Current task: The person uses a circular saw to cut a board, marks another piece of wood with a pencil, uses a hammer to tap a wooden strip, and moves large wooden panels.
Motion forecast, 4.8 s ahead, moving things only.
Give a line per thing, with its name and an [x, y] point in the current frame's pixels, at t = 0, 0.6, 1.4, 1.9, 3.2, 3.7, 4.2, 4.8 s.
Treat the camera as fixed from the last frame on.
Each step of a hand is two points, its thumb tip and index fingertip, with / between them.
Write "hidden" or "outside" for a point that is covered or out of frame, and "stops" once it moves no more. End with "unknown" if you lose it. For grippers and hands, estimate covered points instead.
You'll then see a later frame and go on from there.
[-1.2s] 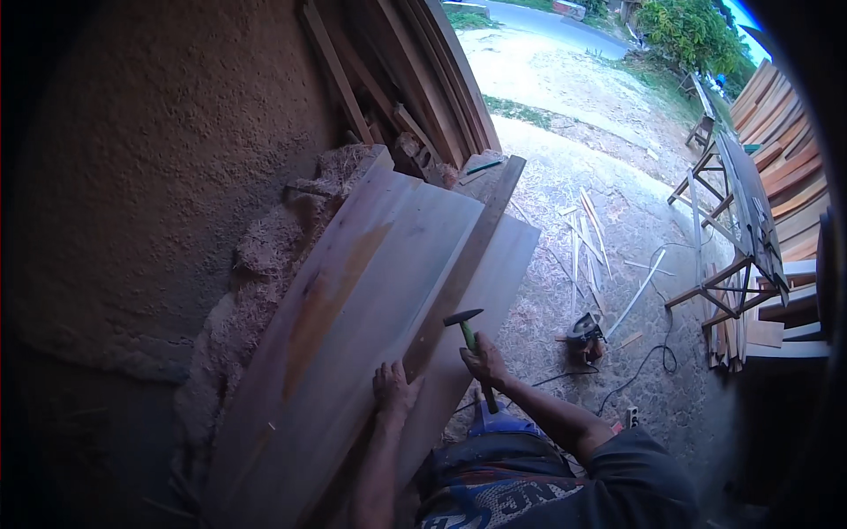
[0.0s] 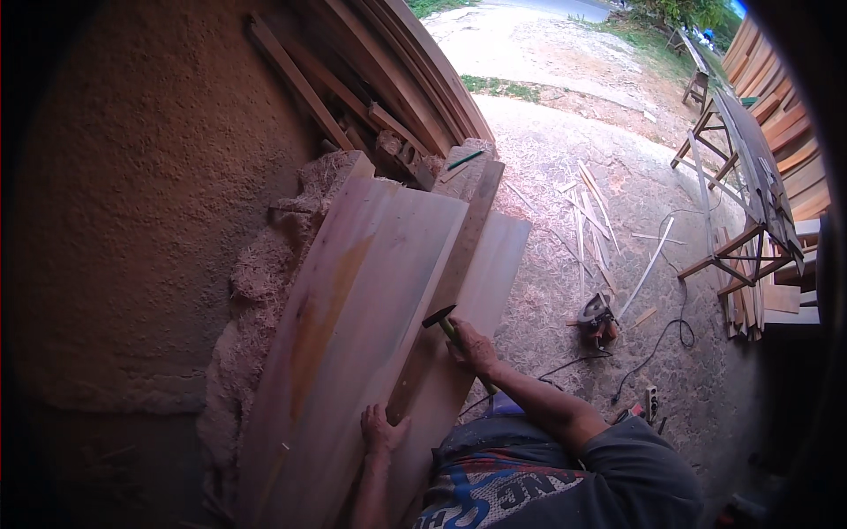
hammer with green handle: [453, 336] [455, 333] [517, 260] [488, 217] [435, 373] [334, 492] [326, 490] [327, 489]
left hand: [407, 419]/[385, 405] [411, 416]/[386, 400] [454, 325]/[429, 304] [455, 326]/[431, 304] [364, 453]/[341, 454] outside stops
right hand: [448, 344]/[451, 319] [451, 343]/[455, 321] [514, 272]/[518, 253] [502, 237]/[488, 205] [443, 386]/[438, 378] [346, 497]/[343, 493] stops

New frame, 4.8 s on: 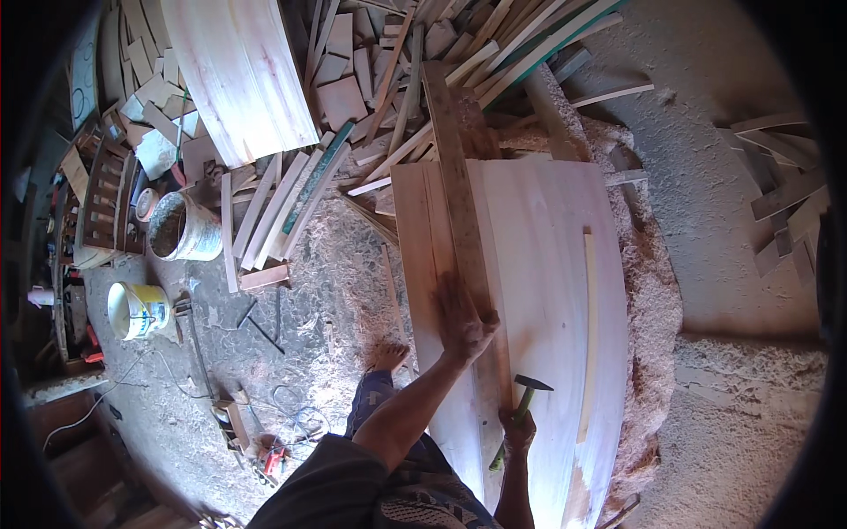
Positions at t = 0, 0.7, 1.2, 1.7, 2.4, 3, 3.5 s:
hammer with green handle: [523, 405] [522, 403] [524, 402] [527, 383] [490, 208] [482, 221] [550, 401]
left hand: [492, 313]/[457, 278] [492, 313]/[456, 278] [491, 312]/[457, 278] [493, 311]/[464, 278] [491, 308]/[475, 272] [492, 306]/[478, 271] [491, 302]/[481, 269]
right hand: [501, 412]/[509, 415] [500, 412]/[508, 415] [501, 411]/[509, 414] [508, 394]/[514, 395] [499, 238]/[501, 208] [489, 250]/[494, 218] [537, 420]/[543, 415]

